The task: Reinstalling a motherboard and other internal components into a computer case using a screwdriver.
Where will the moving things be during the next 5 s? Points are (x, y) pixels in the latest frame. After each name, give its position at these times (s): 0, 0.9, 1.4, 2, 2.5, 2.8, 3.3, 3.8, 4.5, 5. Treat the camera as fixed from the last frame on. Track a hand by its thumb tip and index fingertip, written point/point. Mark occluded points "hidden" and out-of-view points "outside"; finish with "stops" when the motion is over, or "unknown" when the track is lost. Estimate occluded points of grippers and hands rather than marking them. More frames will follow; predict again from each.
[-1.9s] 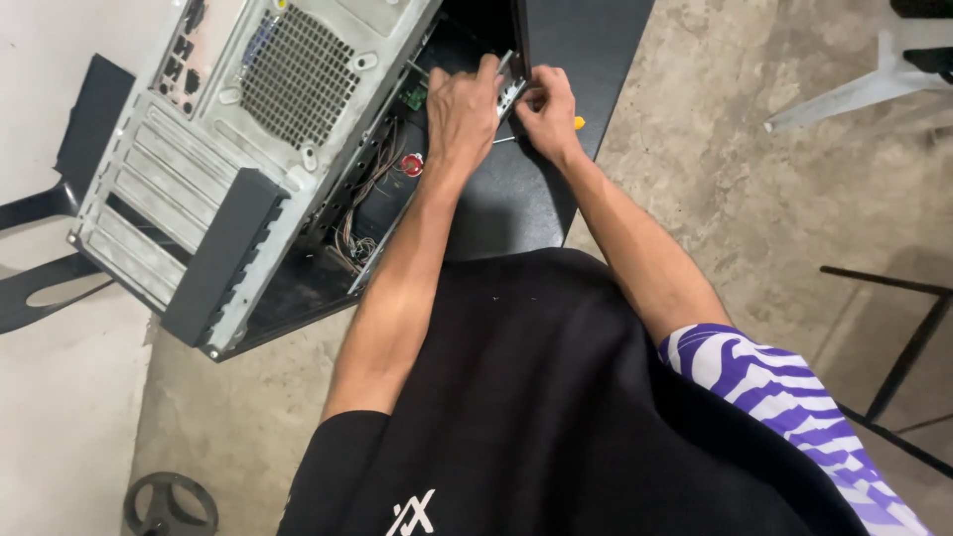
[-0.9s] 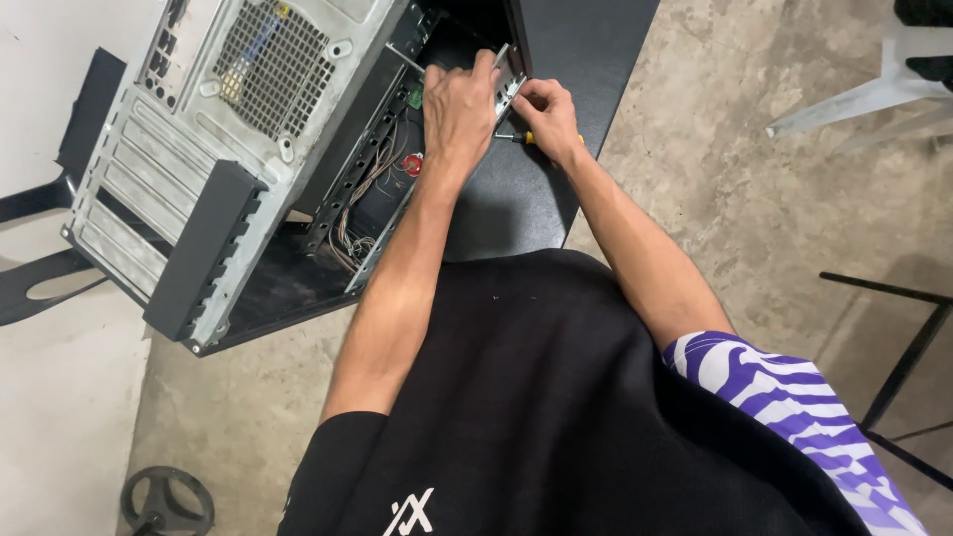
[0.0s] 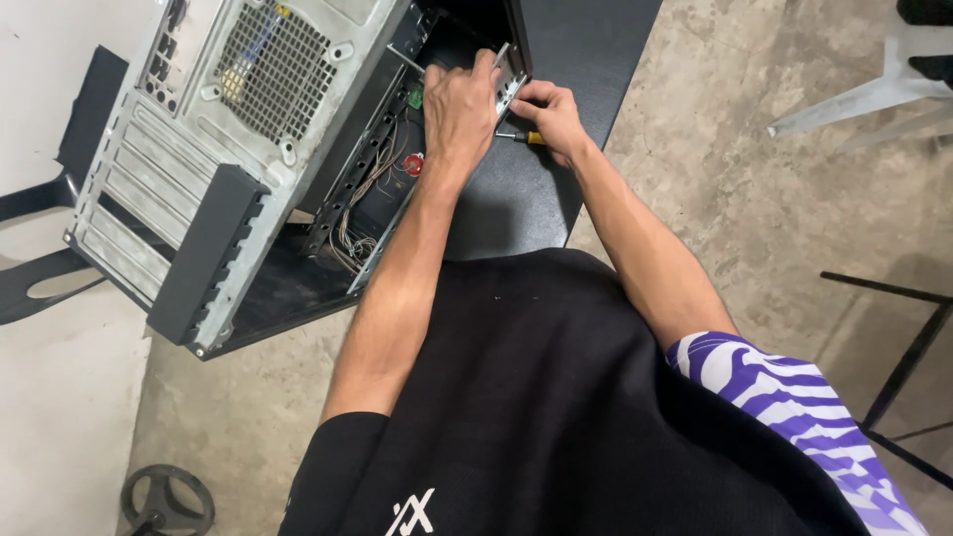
open metal computer case: (286, 141) (302, 159) (293, 166) (280, 172) (320, 155) (345, 157) (351, 152) (362, 155) (382, 154) (366, 139)
left hand: (498, 71)/(492, 65) (496, 74)/(490, 71) (486, 70)/(480, 73) (454, 23)/outside outside/(390, 14) (376, 8)/(378, 12) (391, 31)/(394, 44) (390, 119)/(393, 86) (423, 86)/(407, 45) (414, 62)/(390, 40)
right hand: (509, 106)/(510, 102) (506, 86)/(504, 93) (502, 98)/(499, 92) (492, 66)/(504, 50) (467, 52)/(488, 22) (446, 45)/outside (450, 67)/(460, 27) (435, 77)/(444, 21) (451, 111)/(490, 45) (430, 100)/(478, 30)

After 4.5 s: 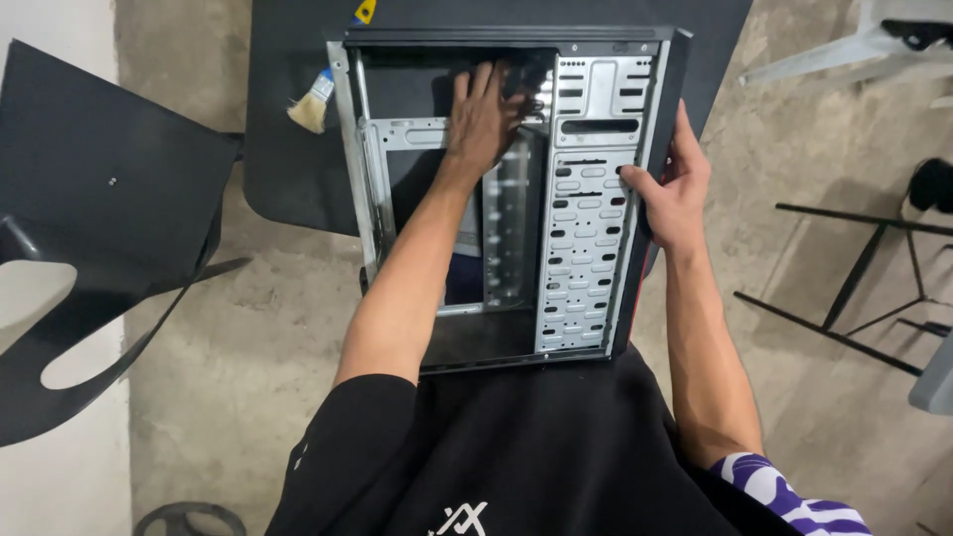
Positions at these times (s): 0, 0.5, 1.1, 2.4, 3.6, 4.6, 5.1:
open metal computer case: (506, 197) (505, 190) (505, 189) (482, 224) (465, 197) (467, 210) (370, 228)
yellow-handled screwdriver: hidden hidden hidden hidden (624, 214) (556, 287) (510, 337)
left hand: (521, 109)/(507, 65) (526, 89)/(499, 66) (487, 52)/(519, 101) (485, 114)/(479, 120) (501, 143)/(498, 125) (337, 202)/(322, 142) (285, 287)/(270, 147)
right hand: (627, 166)/(676, 99) (623, 163)/(682, 91) (625, 159)/(680, 92) (706, 7)/outside (610, 216)/(619, 205) (567, 281)/(531, 265) (482, 299)/(504, 264)

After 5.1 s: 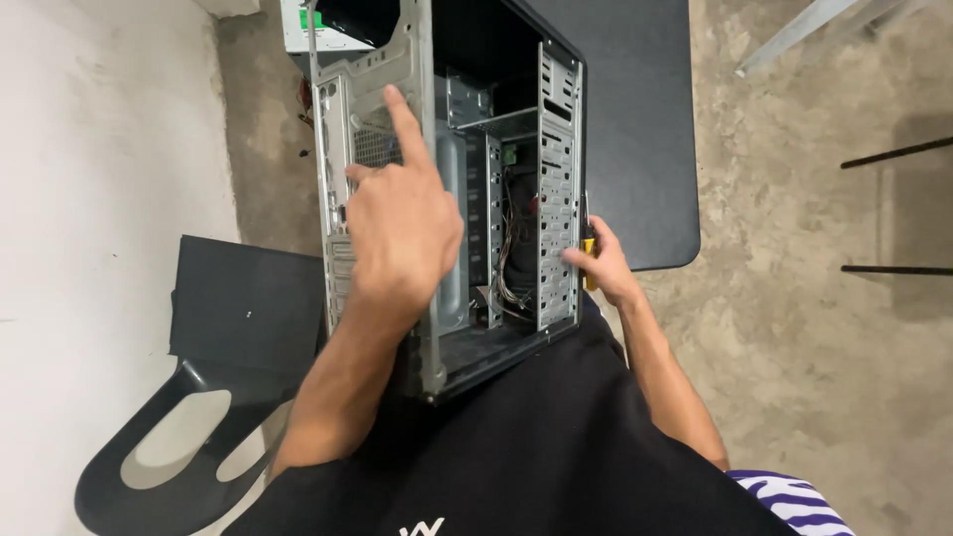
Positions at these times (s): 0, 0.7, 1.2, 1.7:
open metal computer case: (454, 186) (552, 146) (650, 112) (676, 85)
yellow-handled screwdriver: (590, 250) (645, 229) hidden hidden
left hand: (410, 195)/(389, 87) (663, 182)/(635, 84) outside (521, 128)/(482, 97)
right hand: (560, 252)/(570, 224) (624, 231)/(630, 200) (717, 276)/(711, 243) (802, 132)/(810, 122)

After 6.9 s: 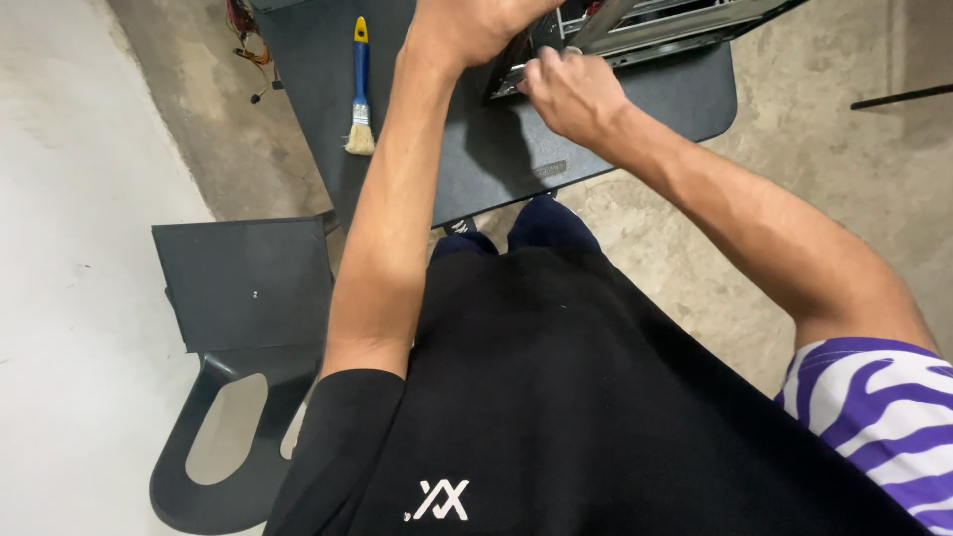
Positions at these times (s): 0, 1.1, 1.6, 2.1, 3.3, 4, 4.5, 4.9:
yellow-handled screwdriver: hidden (524, 84) (514, 94) (519, 84) (519, 85) (514, 83) (538, 128) (469, 182)
right hand: (525, 84)/(545, 80) (537, 87)/(527, 82) (521, 107)/(530, 83) (528, 87)/(507, 67) (527, 84)/(542, 78) (520, 85)/(524, 60) (537, 140)/(544, 121) (502, 87)/(503, 88)

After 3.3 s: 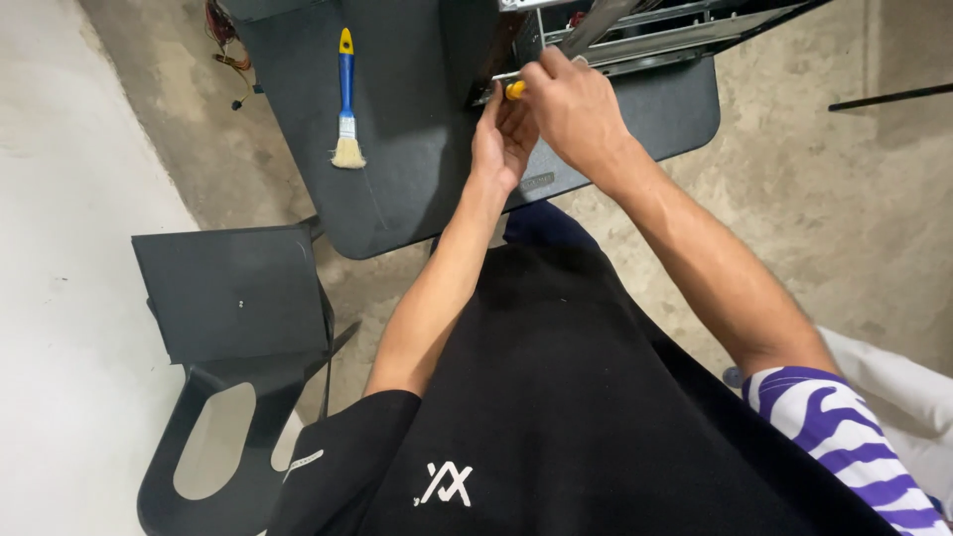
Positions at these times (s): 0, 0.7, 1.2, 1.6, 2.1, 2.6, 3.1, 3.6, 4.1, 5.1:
yellow-handled screwdriver: (515, 91) (510, 89) (534, 132) (463, 185) (456, 137) (453, 131) (454, 134) (454, 134) (452, 130) (363, 70)
left hand: (502, 81)/(520, 89) (504, 91)/(511, 88) (518, 117)/(519, 117) (459, 155)/(462, 150) (456, 113)/(458, 86) (461, 111)/(455, 86) (459, 108)/(454, 87) (460, 108)/(456, 86) (458, 108)/(456, 86) (349, 32)/outside
right hand: (523, 89)/(538, 84) (516, 91)/(520, 66) (533, 145)/(539, 126) (497, 90)/(498, 91) (489, 85)/(494, 88) (492, 86)/(499, 83) (493, 84)/(499, 82) (495, 86)/(502, 81) (490, 84)/(497, 82) (818, 55)/(825, 50)

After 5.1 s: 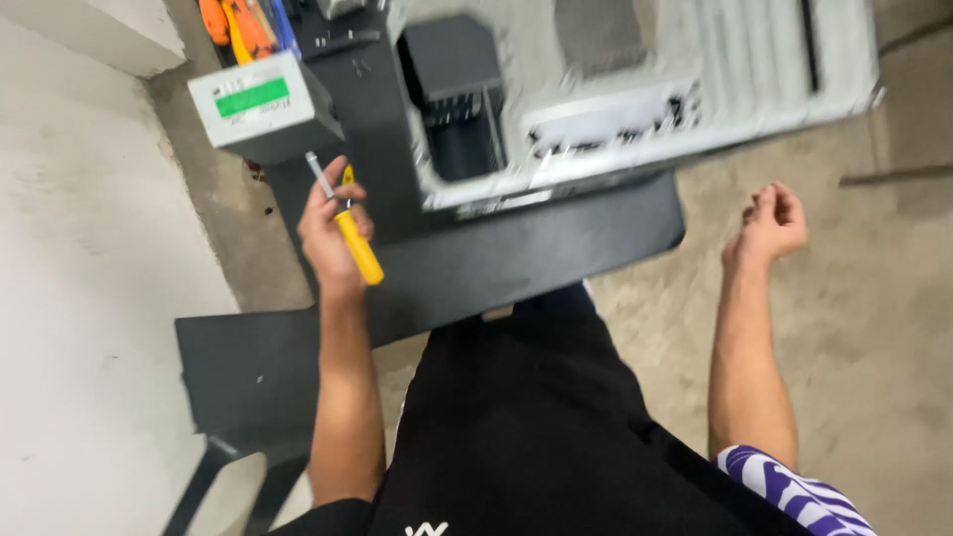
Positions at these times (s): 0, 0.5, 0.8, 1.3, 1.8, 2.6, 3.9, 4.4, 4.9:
yellow-handled screwdriver: (348, 228) (431, 319) (480, 380) (488, 330) (542, 270) (618, 186) hidden hidden hidden
left hand: (336, 204)/(341, 163) (408, 299)/(396, 281) (460, 370)/(447, 347) (473, 308)/(470, 292) (544, 245)/(537, 239) (544, 216)/(553, 178) (521, 252)/(521, 215) (547, 215)/(544, 205) (546, 217)/(553, 210)
right hand: (766, 186)/(771, 183) outside outside outside (626, 273)/(626, 259) (615, 182)/(625, 181) (556, 235)/(556, 232) (554, 216)/(556, 211) (567, 218)/(575, 216)

